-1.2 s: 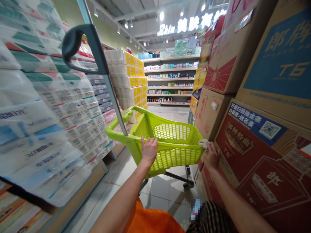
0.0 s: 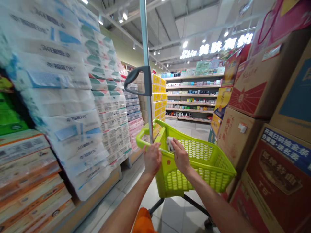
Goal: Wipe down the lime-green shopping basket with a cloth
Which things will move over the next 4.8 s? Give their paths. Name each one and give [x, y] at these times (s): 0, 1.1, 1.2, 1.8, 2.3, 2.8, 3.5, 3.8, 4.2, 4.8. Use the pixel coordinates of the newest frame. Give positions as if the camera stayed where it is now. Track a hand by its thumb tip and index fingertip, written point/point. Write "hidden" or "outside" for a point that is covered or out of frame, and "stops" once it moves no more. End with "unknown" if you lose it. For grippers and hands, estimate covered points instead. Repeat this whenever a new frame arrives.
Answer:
lime-green wheeled shopping basket: [187, 159] [185, 156] [186, 157] [185, 156] [184, 155] [184, 153] stops
small white cloth: [170, 142] [158, 173] [158, 173] [172, 150] [185, 167] [195, 174] [209, 169] [218, 161] [228, 162] [224, 183]
left hand: [159, 150]/[161, 143] [141, 152]/[145, 140] [142, 152]/[145, 140] [155, 157]/[158, 144] [173, 170]/[177, 158] [182, 177]/[187, 165] [195, 178]/[200, 169] [199, 179]/[205, 170] [203, 179]/[209, 171] [199, 178]/[205, 168]
right hand: [177, 149]/[170, 140] [159, 182]/[152, 179] [160, 177]/[153, 174] [176, 165]/[168, 159] [188, 175]/[179, 169] [199, 178]/[191, 171] [211, 179]/[203, 170] [220, 177]/[213, 166] [229, 178]/[224, 167] [228, 185]/[224, 173]

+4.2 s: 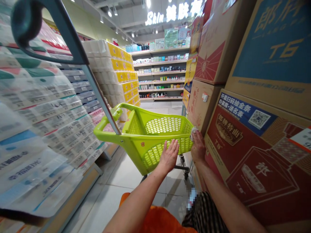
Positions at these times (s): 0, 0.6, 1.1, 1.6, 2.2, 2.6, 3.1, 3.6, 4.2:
lime-green wheeled shopping basket: [152, 135] [153, 136] [154, 135] [152, 136] [153, 138] [153, 138] [150, 141] [150, 138] [153, 137]
small white cloth: [194, 133] [192, 150] [182, 143] [162, 136] [143, 149] [125, 148] [126, 135] [157, 136] [191, 136]
left hand: [174, 154]/[179, 145] [171, 154]/[175, 144] [162, 156]/[166, 145] [153, 157]/[154, 145] [133, 163]/[136, 149] [114, 168]/[116, 152] [117, 153]/[119, 138] [139, 149]/[141, 137] [146, 150]/[149, 136]
right hand: [195, 146]/[191, 138] [195, 151]/[191, 143] [184, 150]/[178, 143] [167, 150]/[160, 145] [147, 156]/[138, 152] [132, 157]/[121, 155] [135, 142]/[125, 137] [165, 144]/[155, 138] [192, 140]/[187, 133]

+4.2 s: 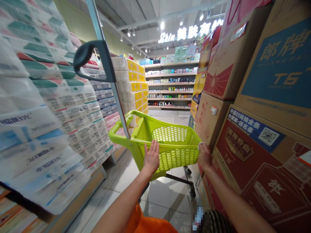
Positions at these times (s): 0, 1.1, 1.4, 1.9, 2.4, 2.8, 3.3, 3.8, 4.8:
small white cloth: [200, 147] [179, 145] [175, 142] [133, 86] [150, 125] [161, 137] [172, 137] [180, 135] [170, 129]
left hand: [156, 156]/[159, 143] [145, 152]/[146, 139] [124, 145]/[124, 135] [136, 146]/[136, 137] [142, 142]/[142, 135] [154, 143]/[152, 133] [163, 140]/[158, 129] [156, 136]/[156, 129] [170, 130]/[170, 124]
right hand: [200, 150]/[195, 144] [183, 152]/[175, 145] [178, 147]/[172, 138] [140, 102]/[130, 90] [156, 135]/[146, 132] [167, 143]/[159, 138] [181, 142]/[171, 136] [183, 140]/[175, 133] [182, 136]/[177, 133]

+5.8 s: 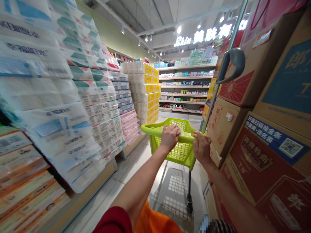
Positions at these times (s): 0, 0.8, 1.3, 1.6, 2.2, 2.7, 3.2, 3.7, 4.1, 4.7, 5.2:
lime-green wheeled shopping basket: [174, 141] [175, 142] [173, 142] [174, 142] [174, 142] [174, 142] [174, 141] [174, 139] [174, 139] [171, 138] [168, 138]
small white cloth: [178, 130] [162, 130] [180, 133] [169, 129] [187, 136] [180, 133] [169, 132] [204, 133] [194, 134] [193, 131] [177, 129]
left hand: [176, 132]/[178, 129] [159, 130]/[162, 127] [178, 134]/[181, 131] [170, 130]/[172, 128] [185, 136]/[188, 133] [177, 136]/[180, 133] [173, 140]/[168, 125] [167, 137]/[163, 128] [166, 137]/[162, 128] [170, 139]/[166, 130] [163, 138]/[160, 132]
right hand: [195, 140]/[192, 134] [199, 141]/[194, 137] [198, 141]/[194, 137] [198, 141]/[194, 137] [199, 141]/[195, 137] [198, 141]/[194, 137] [168, 131]/[166, 128] [206, 133]/[202, 132] [197, 139]/[193, 134] [193, 132]/[189, 127] [180, 133]/[175, 128]

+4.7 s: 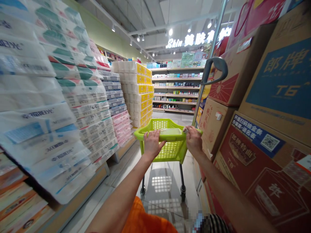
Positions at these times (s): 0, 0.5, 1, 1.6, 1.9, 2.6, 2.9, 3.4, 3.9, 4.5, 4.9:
lime-green wheeled shopping basket: [165, 139] [162, 139] [163, 141] [162, 139] [163, 142] [162, 144] [162, 144] [162, 144] [162, 147] [161, 148] [159, 148]
small white cloth: [186, 131] [170, 130] [168, 131] [182, 136] [186, 135] [176, 138] [190, 147] [185, 156] [176, 157] [156, 148] [130, 149]
left hand: [164, 140]/[160, 131] [157, 139]/[153, 133] [164, 141]/[157, 140] [175, 150]/[172, 137] [164, 152]/[162, 138] [169, 157]/[168, 142] [171, 158]/[170, 142] [170, 159]/[170, 143] [157, 160]/[156, 146] [141, 164]/[142, 150] [125, 174]/[123, 160]
right hand: [186, 132]/[183, 128] [173, 134]/[169, 129] [171, 135]/[166, 132] [184, 139]/[179, 135] [187, 138]/[183, 134] [179, 144]/[174, 142] [192, 157]/[187, 152] [188, 162]/[181, 156] [180, 161]/[172, 157] [161, 160]/[152, 155] [135, 162]/[128, 157]

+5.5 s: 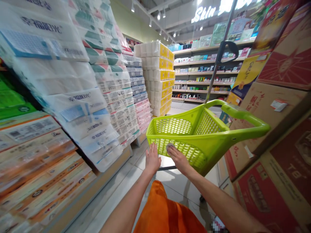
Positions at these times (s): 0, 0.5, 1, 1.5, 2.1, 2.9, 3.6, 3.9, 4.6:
lime-green wheeled shopping basket: [186, 136] [189, 135] [188, 135] [188, 134] [187, 134] [189, 132] [189, 134] [190, 134] [194, 135]
small white cloth: [170, 148] [184, 134] [196, 144] [211, 150] [257, 120] [238, 121] [205, 129] [218, 126] [224, 127]
left hand: [158, 158]/[157, 144] [172, 157]/[170, 143] [181, 157]/[181, 143] [191, 157]/[192, 143] [189, 148]/[188, 134] [193, 149]/[193, 135] [182, 150]/[181, 135] [185, 151]/[183, 136] [178, 152]/[176, 137]
right hand: [173, 152]/[165, 147] [188, 150]/[180, 143] [200, 154]/[191, 146] [215, 155]/[205, 147] [250, 131]/[244, 121] [236, 126]/[227, 122] [211, 135]/[202, 130] [220, 133]/[212, 126] [223, 134]/[215, 127]

